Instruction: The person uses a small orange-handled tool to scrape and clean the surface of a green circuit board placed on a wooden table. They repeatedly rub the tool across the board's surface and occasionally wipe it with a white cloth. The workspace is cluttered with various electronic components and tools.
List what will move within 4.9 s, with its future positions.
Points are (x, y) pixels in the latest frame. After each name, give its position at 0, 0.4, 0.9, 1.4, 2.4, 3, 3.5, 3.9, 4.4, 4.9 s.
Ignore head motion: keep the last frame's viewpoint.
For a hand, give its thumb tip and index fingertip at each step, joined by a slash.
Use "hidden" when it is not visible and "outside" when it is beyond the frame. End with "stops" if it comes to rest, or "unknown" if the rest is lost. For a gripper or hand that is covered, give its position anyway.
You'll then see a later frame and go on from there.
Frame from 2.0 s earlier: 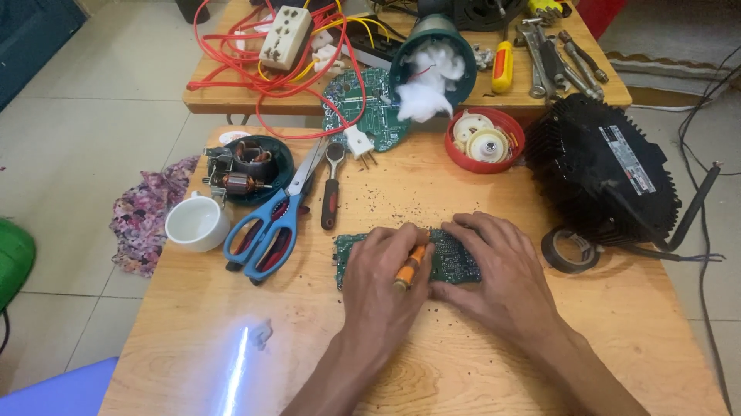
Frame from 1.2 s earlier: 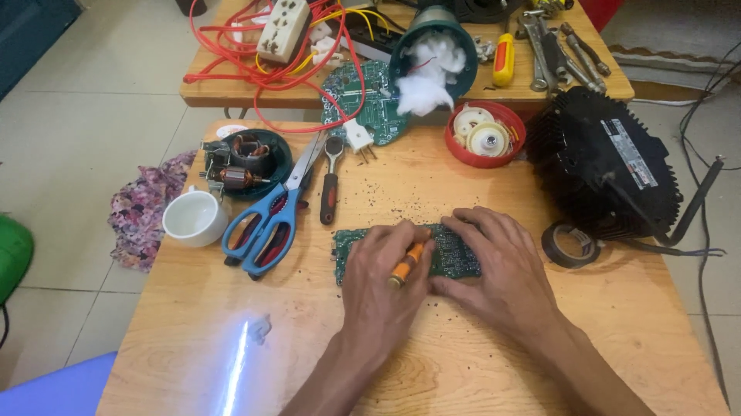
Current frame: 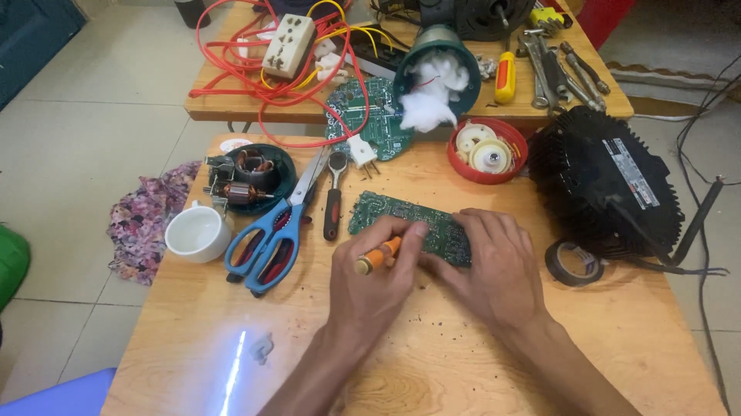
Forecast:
small orange-handled tool: (380, 253) (400, 236) (402, 222) (398, 234) (377, 221) (407, 184) (411, 191) (409, 192) (406, 191) (415, 198)
rectangular green circuit board: (412, 226) (396, 233) (395, 224) (395, 220) (397, 222) (410, 222) stops
left hand: (424, 229)/(424, 244) (449, 261)/(411, 198) (415, 217)/(412, 214) (422, 239)/(414, 235) (409, 231)/(408, 235) (444, 192)/(433, 209) (440, 207)/(430, 217) (433, 201)/(427, 212) (439, 205)/(432, 208) (439, 219)/(434, 223)
right hand: (424, 258)/(453, 218) (415, 262)/(427, 218) (412, 245)/(443, 196) (425, 251)/(438, 198) (412, 246)/(436, 196) (434, 252)/(456, 197) stops

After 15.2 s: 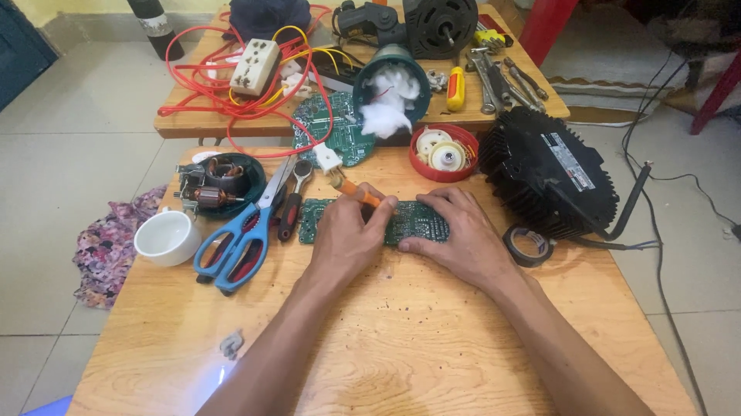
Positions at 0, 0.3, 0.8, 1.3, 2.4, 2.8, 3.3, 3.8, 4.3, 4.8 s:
small orange-handled tool: (361, 195) (362, 198) (361, 197) (361, 197) (343, 191) (326, 176) (315, 185) (331, 203) (324, 197) (317, 197)
rectangular green circuit board: (377, 222) (377, 222) (377, 222) (377, 222) (377, 223) (386, 220) (393, 239) stops
left hand: (390, 205)/(387, 218) (390, 207)/(388, 217) (390, 206)/(387, 220) (389, 202)/(386, 214) (373, 188)/(379, 212) (353, 184)/(347, 218) (341, 177)/(358, 200) (370, 210)/(372, 214) (361, 207)/(353, 207) (360, 208)/(354, 207)
right hand: (400, 247)/(418, 199) (399, 248)/(419, 200) (400, 247)/(419, 200) (399, 247)/(418, 200) (398, 253)/(414, 202) (411, 234)/(428, 194) (384, 220)/(403, 174) (368, 237)/(394, 181) (373, 239)/(390, 184) (368, 238)/(388, 185)

